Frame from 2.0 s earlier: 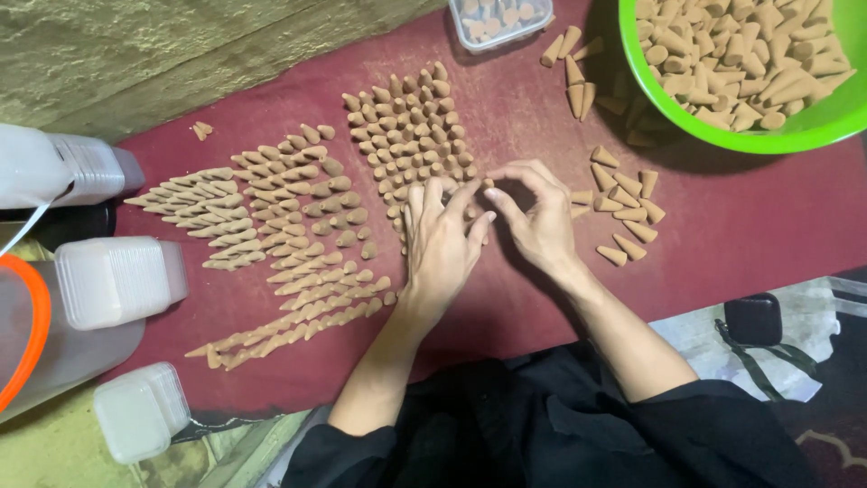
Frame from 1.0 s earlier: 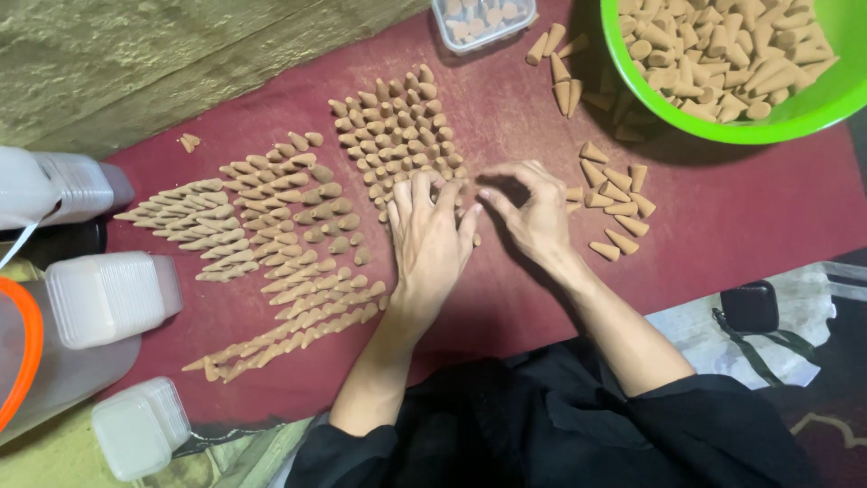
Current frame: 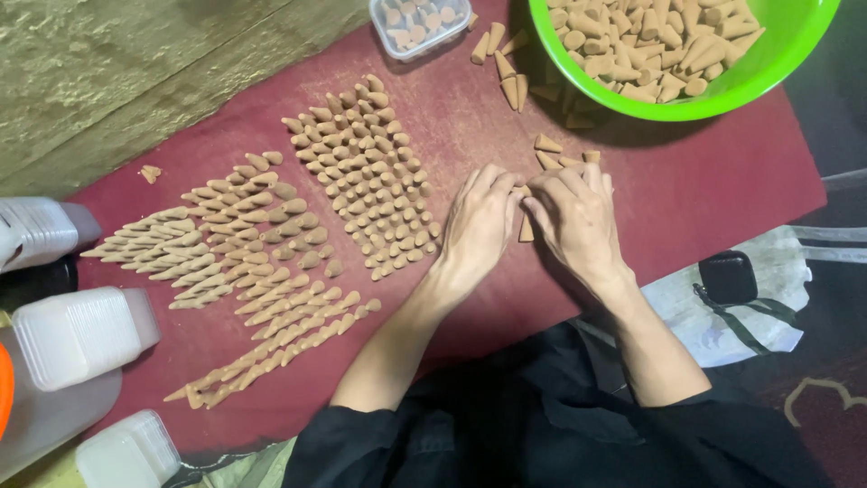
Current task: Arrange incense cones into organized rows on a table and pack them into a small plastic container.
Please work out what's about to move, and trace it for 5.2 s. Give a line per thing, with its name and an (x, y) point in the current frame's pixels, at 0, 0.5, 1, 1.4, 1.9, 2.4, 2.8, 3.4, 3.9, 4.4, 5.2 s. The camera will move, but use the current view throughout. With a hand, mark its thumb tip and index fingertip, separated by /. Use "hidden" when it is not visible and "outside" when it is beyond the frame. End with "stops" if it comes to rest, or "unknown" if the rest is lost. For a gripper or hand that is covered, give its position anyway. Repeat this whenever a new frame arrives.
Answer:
tan incense cone: (522, 191) (449, 190) (432, 197) (434, 197) (435, 201) (432, 202) hidden hidden hidden hidden hidden
tan incense cone: (526, 228) hidden hidden hidden hidden hidden hidden (515, 220) (450, 210) (419, 210) hidden
left hand: (520, 196)/(522, 184) (454, 212)/(441, 200) (445, 218)/(425, 202) (445, 217)/(423, 206) (447, 215)/(425, 201) (446, 218)/(423, 203) (447, 218)/(421, 194) (518, 235)/(519, 222) (475, 241)/(458, 209) (456, 244)/(432, 213) (523, 248)/(516, 226)
right hand: (525, 199)/(530, 187) (448, 200)/(450, 183) (435, 207)/(436, 194) (438, 209)/(438, 190) (437, 213)/(438, 194) (438, 212)/(438, 201) (444, 210)/(443, 184) (516, 234)/(526, 224) (461, 221)/(463, 204) (438, 217)/(437, 206) (556, 225)/(562, 213)

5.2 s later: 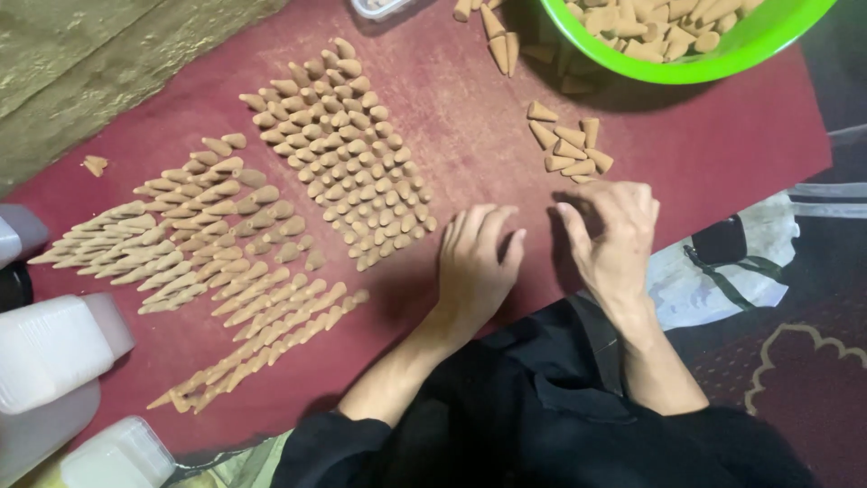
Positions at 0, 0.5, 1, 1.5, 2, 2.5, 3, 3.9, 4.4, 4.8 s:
tan incense cone: (569, 216) (570, 218) (509, 212) (442, 213) (435, 211) (437, 211) (437, 211) hidden hidden hidden
tan incense cone: (578, 207) (578, 207) (578, 207) (578, 207) (578, 207) (564, 213) (551, 220) (439, 225) (434, 217) (430, 215)
left hand: (522, 231)/(514, 208) (568, 234)/(564, 209) (516, 232)/(503, 201) (459, 241)/(436, 216) (455, 239)/(433, 212) (508, 233)/(502, 209) (543, 247)/(535, 214) (463, 255)/(443, 229) (461, 253)/(450, 241) (448, 250)/(440, 240)
right hand: (557, 205)/(563, 191) (587, 218)/(596, 203) (504, 219)/(510, 200) (446, 220)/(449, 206) (438, 217)/(442, 204) (512, 215)/(523, 198) (539, 226)/(546, 210) (447, 230)/(446, 216) (443, 220)/(449, 205) (441, 206)/(447, 202)

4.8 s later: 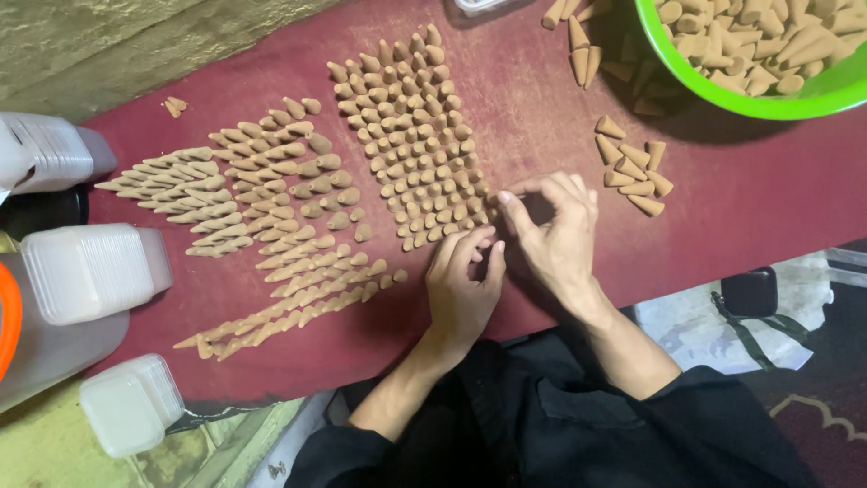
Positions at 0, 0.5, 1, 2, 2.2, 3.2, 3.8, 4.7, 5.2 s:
tan incense cone: (494, 198) (427, 33) outside hidden hidden hidden hidden hidden hidden
tan incense cone: (554, 12) (554, 12) (554, 12) hidden hidden (452, 31) stops
tan incense cone: (577, 34) (577, 34) (577, 34) (577, 34) (577, 34) (577, 34) (577, 34) (482, 59) (461, 57)
left hand: (498, 240)/(493, 228) (462, 163)/(451, 147) (443, 143)/(434, 123) (505, 13)/outside (503, 14)/(493, 1) (425, 92)/(434, 42) (428, 107)/(441, 47) (448, 117)/(449, 66) (454, 115)/(457, 69)
right hand: (500, 195)/(508, 192) (470, 42)/(476, 31) (449, 15)/(454, 11) outside outside (457, 58)/(463, 36) (489, 52)/(503, 25) (475, 74)/(478, 51) (466, 85)/(468, 63)

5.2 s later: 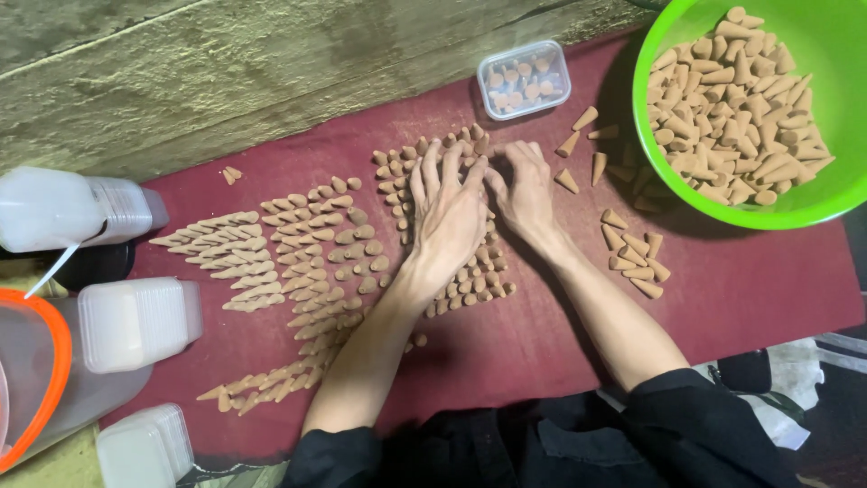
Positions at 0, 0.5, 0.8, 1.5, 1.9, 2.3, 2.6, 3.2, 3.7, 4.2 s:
tan incense cone: (568, 144) (592, 137) (592, 137) (506, 173) (501, 168) hidden hidden hidden hidden hidden
tan incense cone: (566, 180) (566, 180) (566, 180) (566, 180) (566, 180) (586, 168) (558, 173) (502, 185) (490, 175) hidden
left hand: (476, 200)/(481, 164) (545, 181)/(561, 145) (560, 172)/(568, 142) (492, 217)/(492, 175) (486, 215)/(482, 175) (544, 201)/(558, 164) (562, 205)/(579, 169) (498, 238)/(493, 196) (499, 224)/(494, 185) (594, 184)/(599, 156)
right hand: (486, 173)/(489, 157) (567, 148)/(582, 138) (569, 147)/(577, 133) (497, 181)/(496, 168) (492, 181)/(491, 168) (574, 183)/(594, 170) (583, 176)/(596, 168) (501, 193)/(507, 175) (503, 193)/(516, 170) (598, 179)/(605, 175)

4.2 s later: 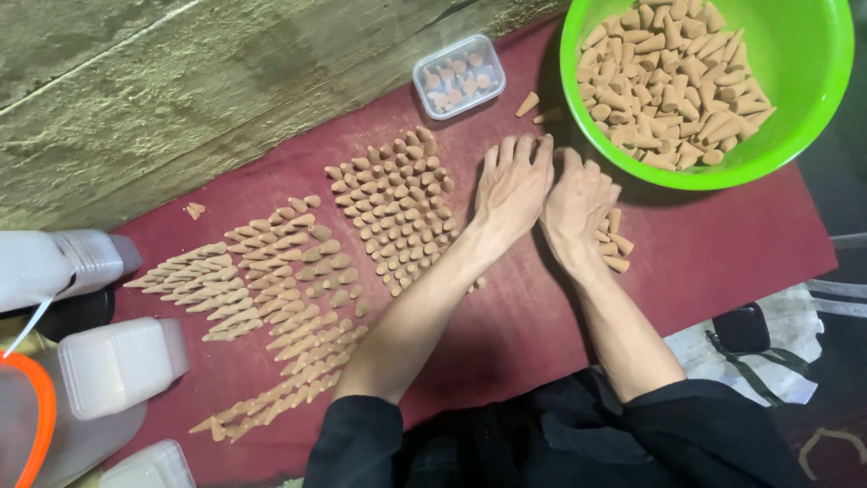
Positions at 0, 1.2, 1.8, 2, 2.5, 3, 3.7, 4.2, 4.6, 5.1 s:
tan incense cone: (547, 142) (450, 192) hidden hidden hidden hidden hidden hidden hidden hidden
tan incense cone: (527, 104) (527, 104) (531, 99) (527, 122) (516, 181) (469, 204) (458, 211) hidden hidden hidden
tan incense cone: (549, 117) (549, 117) (549, 117) (549, 117) (549, 117) (549, 117) (549, 117) (507, 202) (467, 224) (462, 222)
left hand: (546, 168)/(546, 139) (458, 230)/(447, 201) (524, 153)/(521, 121) (516, 163)/(513, 127) (512, 204)/(518, 178) (460, 235)/(463, 200) (459, 237)/(459, 199) (482, 240)/(485, 208) (458, 263)/(459, 229) (460, 261)/(457, 231)
right hand: (550, 162)/(557, 157) (453, 200)/(450, 187) (514, 137)/(518, 95) (524, 141)/(518, 114) (516, 196)/(521, 178) (466, 216)/(466, 200) (476, 209)/(480, 194) (501, 213)/(505, 198) (466, 232)/(467, 219) (462, 229)/(463, 219)

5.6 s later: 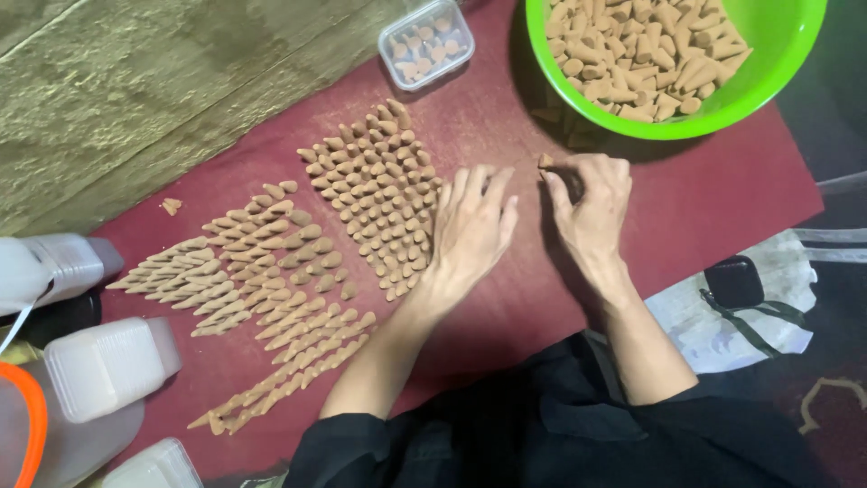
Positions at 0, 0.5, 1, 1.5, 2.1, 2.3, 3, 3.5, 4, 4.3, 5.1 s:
tan incense cone: hidden hidden hidden (552, 208) (533, 228) (533, 228) hidden hidden hidden hidden hidden
tan incense cone: hidden hidden hidden (606, 246) (599, 246) (606, 246) (464, 215) (449, 209) hidden hidden hidden
left hand: (511, 202)/(510, 173) (563, 138)/(552, 114) (552, 175)/(569, 154) (544, 249)/(529, 201) (543, 239)/(534, 205) (536, 236)/(525, 204) (463, 243)/(458, 212) (448, 242)/(443, 215) (513, 229)/(508, 210) (542, 230)/(544, 214) (476, 247)/(465, 216)
right hand: (546, 179)/(554, 166) (572, 149)/(593, 156) (571, 188)/(564, 175) (596, 244)/(622, 218) (594, 247)/(607, 240) (599, 248)/(608, 236) (463, 221)/(463, 205) (448, 217)/(447, 207) (521, 215)/(530, 201) (553, 227)/(568, 216) (470, 230)/(472, 210)

